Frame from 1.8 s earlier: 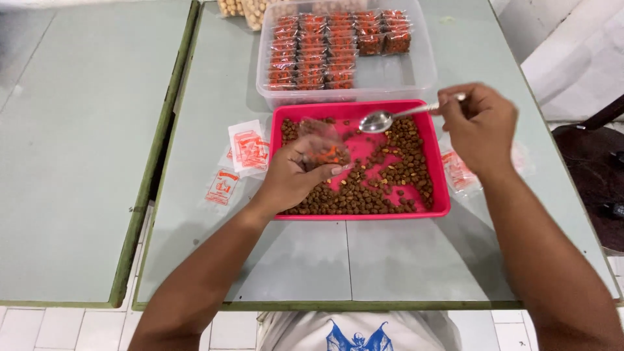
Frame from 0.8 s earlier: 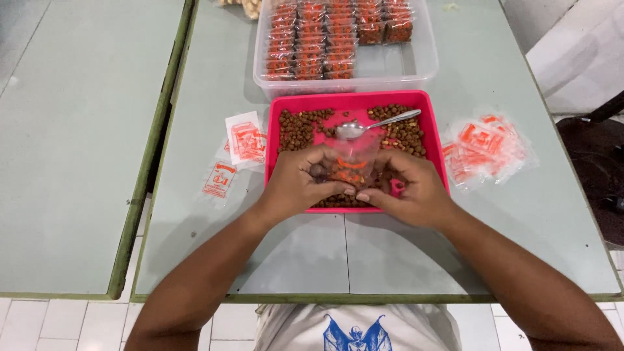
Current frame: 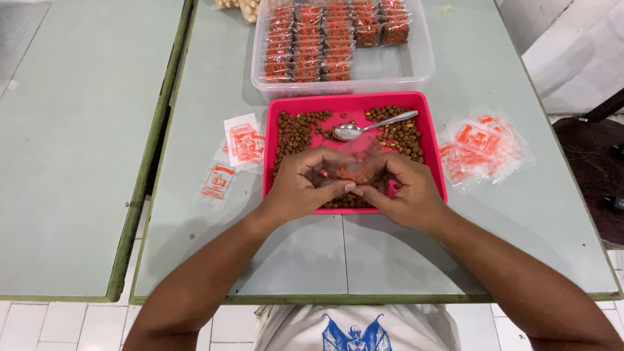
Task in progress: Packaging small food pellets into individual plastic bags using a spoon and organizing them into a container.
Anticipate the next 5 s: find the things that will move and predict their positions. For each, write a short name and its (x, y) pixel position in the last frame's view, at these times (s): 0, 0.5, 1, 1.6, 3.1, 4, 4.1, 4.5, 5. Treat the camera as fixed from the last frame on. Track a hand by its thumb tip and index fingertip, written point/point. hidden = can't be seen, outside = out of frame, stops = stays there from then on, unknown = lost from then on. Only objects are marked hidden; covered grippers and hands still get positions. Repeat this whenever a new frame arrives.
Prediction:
metal spoon: (374, 126) (375, 125) (378, 127) (378, 122) (389, 86) (401, 110) stops
small clear plastic bag with orange print: (353, 167) (335, 156) (315, 142) (309, 138) (324, 142) (328, 143) (328, 144) (334, 154) (354, 162)
left hand: (353, 183)/(353, 163) (342, 168)/(337, 144) (326, 147)/(331, 131) (319, 147)/(320, 132) (332, 166)/(327, 139) (330, 167)/(328, 138) (326, 170)/(326, 142) (333, 173)/(336, 146) (351, 189)/(345, 160)
right hand: (357, 185)/(365, 174) (409, 125)/(411, 114) (413, 117)/(417, 113) (416, 90)/(415, 94) (462, 80)/(468, 80) (442, 107)/(450, 111) (444, 109)/(450, 113) (404, 137)/(415, 121) (362, 189)/(360, 162)

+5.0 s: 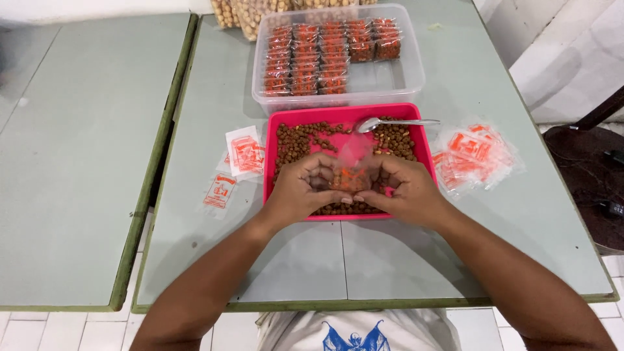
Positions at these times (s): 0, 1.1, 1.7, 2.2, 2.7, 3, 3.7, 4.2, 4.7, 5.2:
left hand: (349, 195)/(342, 168) (351, 181)/(350, 171) (337, 167)/(339, 166) (336, 169)/(338, 171) (338, 168)/(335, 172) (337, 170)/(329, 180) (335, 171)/(321, 181) (341, 175)/(329, 188) (346, 183)/(338, 164) (340, 175)/(331, 167)
right hand: (359, 196)/(357, 169) (359, 184)/(361, 170) (372, 171)/(373, 168) (366, 172)/(367, 172) (366, 172)/(368, 174) (365, 172)/(370, 174) (362, 171)/(370, 179) (362, 175)/(377, 162) (361, 179)/(376, 169) (364, 178)/(376, 162)

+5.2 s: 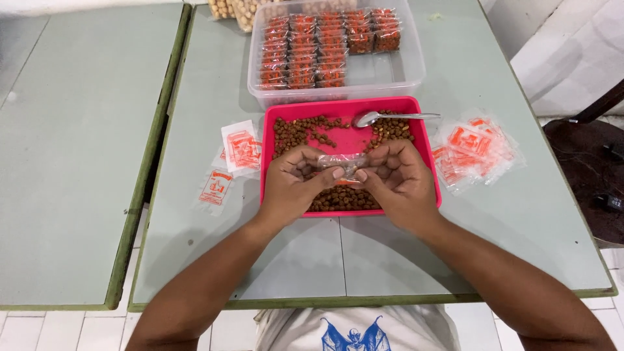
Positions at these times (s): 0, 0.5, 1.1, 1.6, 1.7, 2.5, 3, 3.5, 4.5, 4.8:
small clear plastic bag with orange print: (343, 169) (339, 177) (359, 179) (353, 167) (356, 155) (392, 7) (392, 2) (385, 5) (392, 0) (297, 74)
left hand: (339, 170)/(329, 162) (343, 166)/(336, 164) (348, 205)/(334, 144) (348, 170)/(347, 158) (355, 162)/(350, 150) (363, 55)/(362, 44) (363, 50)/(361, 41) (350, 48)/(352, 43) (356, 54)/(353, 43) (355, 37)/(345, 19)
right hand: (364, 174)/(375, 157) (348, 188)/(347, 183) (369, 179)/(373, 165) (359, 177)/(363, 156) (359, 170)/(361, 150) (382, 58)/(382, 50) (382, 53)/(381, 47) (378, 55)/(379, 44) (388, 45)/(391, 25) (404, 30)/(417, 21)

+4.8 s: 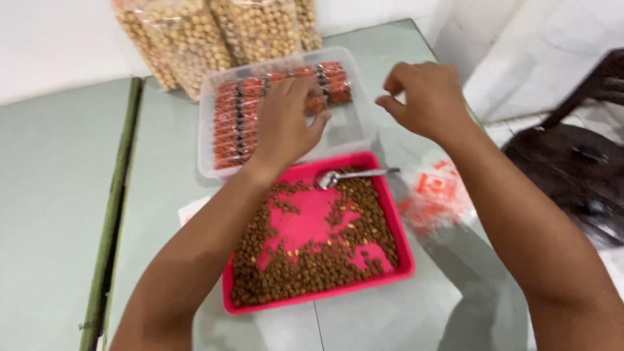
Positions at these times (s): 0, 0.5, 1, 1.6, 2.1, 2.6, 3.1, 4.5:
metal spoon: (357, 175) (357, 175) (357, 175) (357, 175) (357, 175) (359, 202) (374, 183) (316, 254)
small clear plastic bag with orange print: hidden hidden (436, 208) (459, 223) (379, 230) (276, 275) (263, 277) (270, 299)
left hand: (330, 113)/(318, 98) (297, 238)/(290, 213) (307, 287)/(299, 265) (318, 297)/(313, 275) (311, 311)/(310, 240) (268, 250)/(275, 245) (275, 260)/(275, 254) (275, 273)/(285, 264)
right hand: (380, 99)/(393, 89) (412, 155)/(412, 150) (447, 200)/(453, 205) (469, 209)/(471, 209) (409, 236)/(406, 235) (352, 201)/(357, 196) (397, 196)/(387, 189) (342, 269)/(335, 259)

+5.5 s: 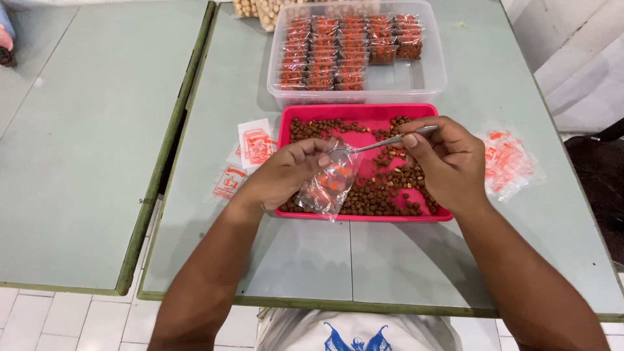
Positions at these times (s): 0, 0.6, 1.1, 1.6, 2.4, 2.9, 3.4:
metal spoon: (378, 144) (374, 144) (371, 155) (402, 120) (363, 158) (406, 130) (378, 135)
small clear plastic bag with orange print: (330, 182) (328, 160) (329, 169) (301, 143) (306, 154) (319, 162) (349, 166)
left hand: (327, 159)/(336, 151) (349, 180)/(341, 153) (346, 195)/(337, 163) (317, 164)/(296, 148) (316, 183)/(307, 154) (325, 189)/(315, 156) (343, 201)/(349, 147)
right hand: (408, 134)/(402, 127) (403, 139)/(397, 133) (398, 147)/(395, 141) (437, 115)/(439, 113) (384, 143)/(380, 138) (441, 115)/(436, 106) (405, 111)/(402, 104)

